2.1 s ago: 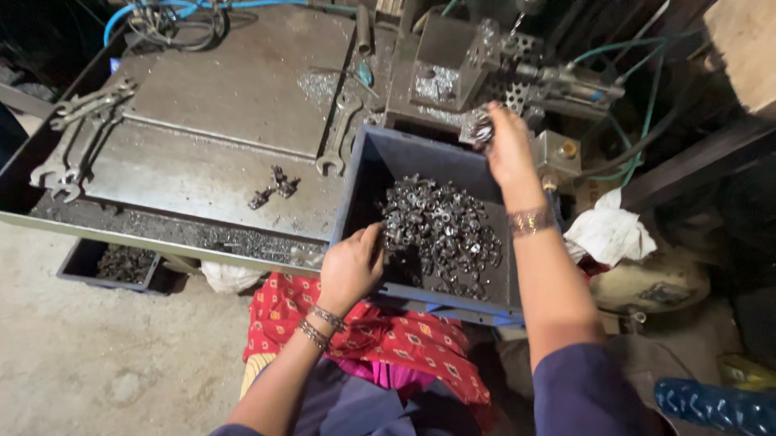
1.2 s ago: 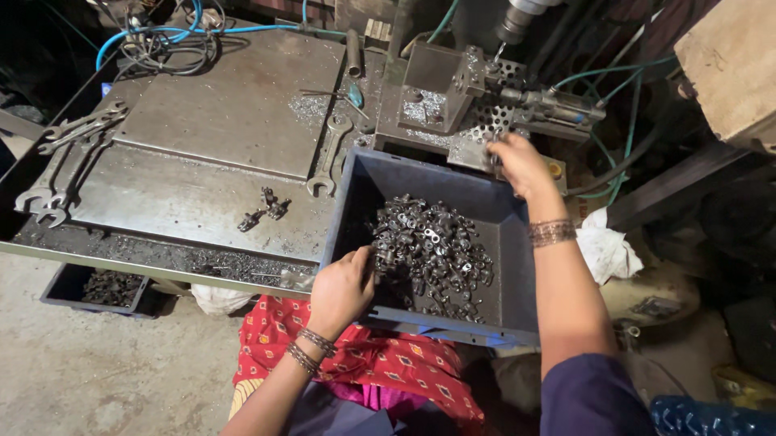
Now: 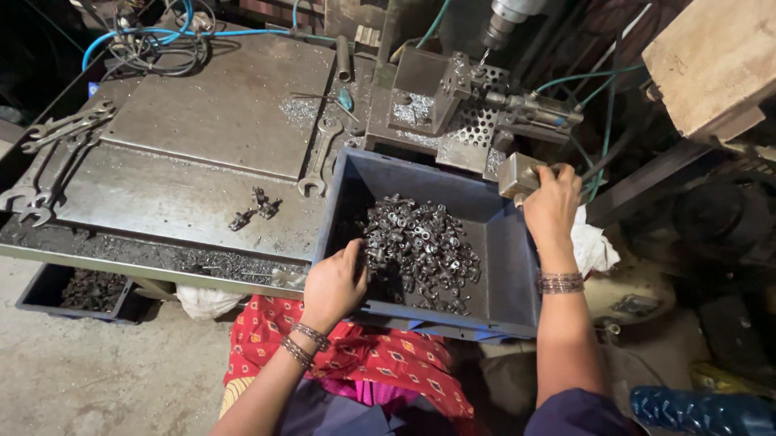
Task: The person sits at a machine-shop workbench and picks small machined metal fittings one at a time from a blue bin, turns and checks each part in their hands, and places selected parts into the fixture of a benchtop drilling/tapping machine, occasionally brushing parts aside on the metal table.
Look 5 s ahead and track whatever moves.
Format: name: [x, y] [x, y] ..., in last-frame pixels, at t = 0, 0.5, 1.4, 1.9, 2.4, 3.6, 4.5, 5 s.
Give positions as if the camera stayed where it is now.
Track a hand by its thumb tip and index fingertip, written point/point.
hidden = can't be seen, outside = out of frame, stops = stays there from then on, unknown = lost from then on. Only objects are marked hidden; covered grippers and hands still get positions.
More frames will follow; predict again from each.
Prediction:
bunch of small metal fittings: [256, 210] [256, 210] [256, 210] [259, 206] [274, 206] [291, 248] [358, 271] [358, 269]
small metal fitting: hidden hidden [411, 259] [383, 256] [377, 261] [388, 247] [437, 210] [484, 119]
left hand: [364, 264]/[357, 242] [370, 269]/[357, 231] [367, 265]/[362, 250] [271, 213]/[227, 192] [286, 209]/[266, 195] [314, 233]/[313, 230] [373, 262]/[368, 250] [372, 261]/[366, 250]
right hand: [538, 189]/[536, 171] [417, 243]/[414, 228] [423, 235]/[411, 242] [392, 244]/[381, 246] [386, 245]/[371, 256] [382, 249]/[381, 245] [426, 216]/[428, 211] [493, 96]/[486, 103]

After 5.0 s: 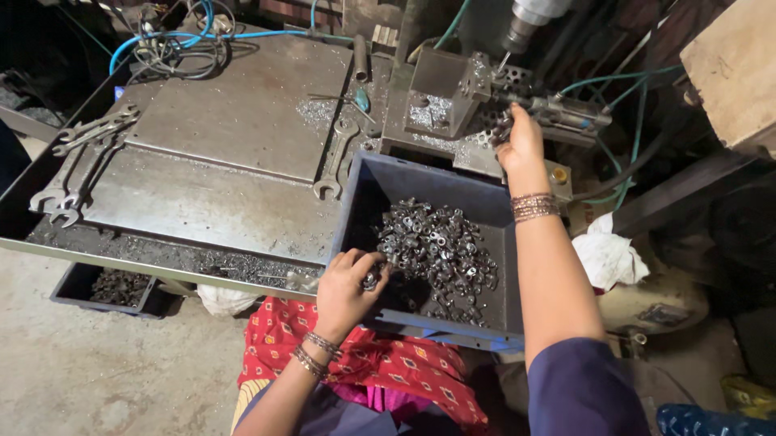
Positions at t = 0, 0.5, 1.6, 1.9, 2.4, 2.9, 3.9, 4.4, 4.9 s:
small metal fitting: [504, 121] [506, 103] [502, 101] hidden hidden hidden hidden hidden hidden
small metal fitting: hidden hidden hidden hidden hidden hidden hidden [409, 271] [424, 255]
left hand: [386, 270]/[379, 258] [387, 269]/[379, 258] [386, 270]/[379, 257] [388, 271]/[379, 259] [388, 270]/[379, 246] [390, 280]/[375, 242] [394, 288]/[379, 270] [405, 291]/[371, 264] [388, 277]/[373, 268]
right hand: [514, 97]/[507, 105] [513, 90]/[506, 109] [508, 98]/[504, 96] [558, 180]/[562, 167] [551, 202]/[558, 178] [392, 272]/[388, 261] [390, 278]/[389, 272] [400, 270]/[400, 264] [422, 263]/[426, 244]

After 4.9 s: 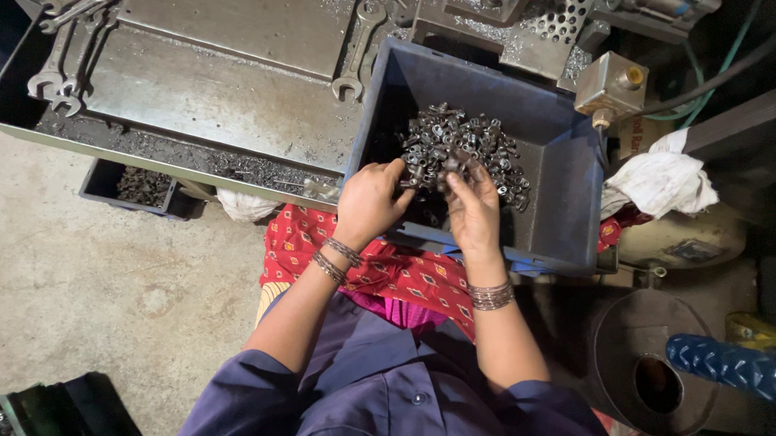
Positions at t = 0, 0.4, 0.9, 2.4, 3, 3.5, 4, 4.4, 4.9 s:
small metal fitting: [455, 167] [457, 172] [448, 163] outside [568, 29] outside outside outside hidden
right hand: [451, 176]/[459, 154] [444, 182]/[463, 156] [454, 172]/[453, 151] outside [564, 27]/[561, 15] outside outside outside [635, 103]/[637, 75]

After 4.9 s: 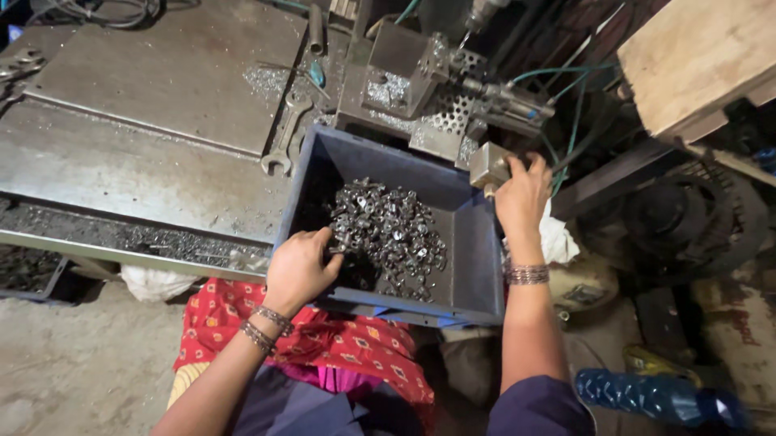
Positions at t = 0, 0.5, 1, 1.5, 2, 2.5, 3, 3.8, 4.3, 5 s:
small metal fitting: hidden hidden [341, 247] [355, 242] [359, 240] [364, 238] [369, 234] [356, 234] [351, 236] [350, 236]
left hand: [339, 256]/[325, 245] [336, 249]/[323, 227] [341, 256]/[326, 220] [349, 259]/[328, 235] [351, 259]/[328, 235] [350, 260]/[340, 243] [345, 253]/[328, 246] stops
right hand: [512, 180]/[510, 160] [481, 194]/[484, 165] [342, 255]/[341, 245] [354, 245]/[351, 243] [374, 232]/[369, 231] [371, 237]/[367, 222] [365, 239]/[371, 216] [356, 244]/[351, 231] stops

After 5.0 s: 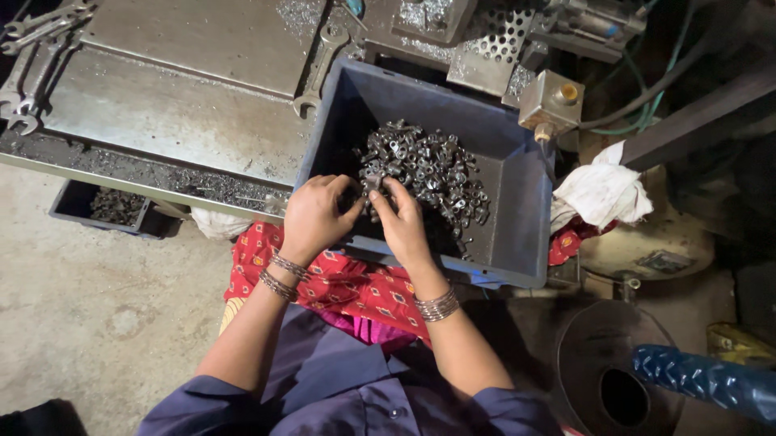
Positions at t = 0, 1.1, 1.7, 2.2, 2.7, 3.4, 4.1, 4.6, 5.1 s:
small metal fitting: [373, 183] [518, 1] outside outside hidden hidden hidden hidden hidden
left hand: [362, 200]/[347, 193] [362, 193]/[350, 190] [363, 196]/[348, 192] [363, 195]/[351, 190] [362, 194]/[347, 191] [366, 192]/[345, 188] [368, 195]/[353, 175] [369, 210]/[352, 199] [370, 210]/[358, 190]
right hand: [373, 193]/[371, 180] outside/[508, 11] [519, 3]/outside outside [573, 75]/[574, 54] [581, 116]/[570, 89] [374, 205]/[371, 198] [386, 194]/[384, 192] [385, 199]/[385, 196]

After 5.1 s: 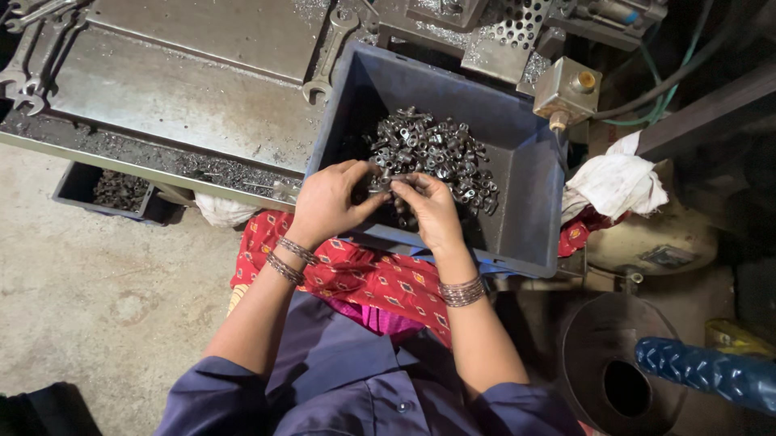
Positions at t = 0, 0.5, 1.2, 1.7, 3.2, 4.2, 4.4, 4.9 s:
small metal fitting: [386, 180] [388, 181] [397, 180] [396, 181] [407, 189] [510, 52] [531, 23] outside
left hand: [384, 196]/[371, 176] [384, 199]/[365, 186] [384, 198]/[365, 189] [378, 190]/[364, 185] [375, 187]/[362, 182] [375, 181]/[356, 182] stops
right hand: [397, 186]/[396, 183] [391, 189]/[385, 181] [399, 181]/[392, 180] [396, 182]/[389, 180] [413, 169]/[402, 174] [513, 28]/[515, 46] [531, 9]/outside outside

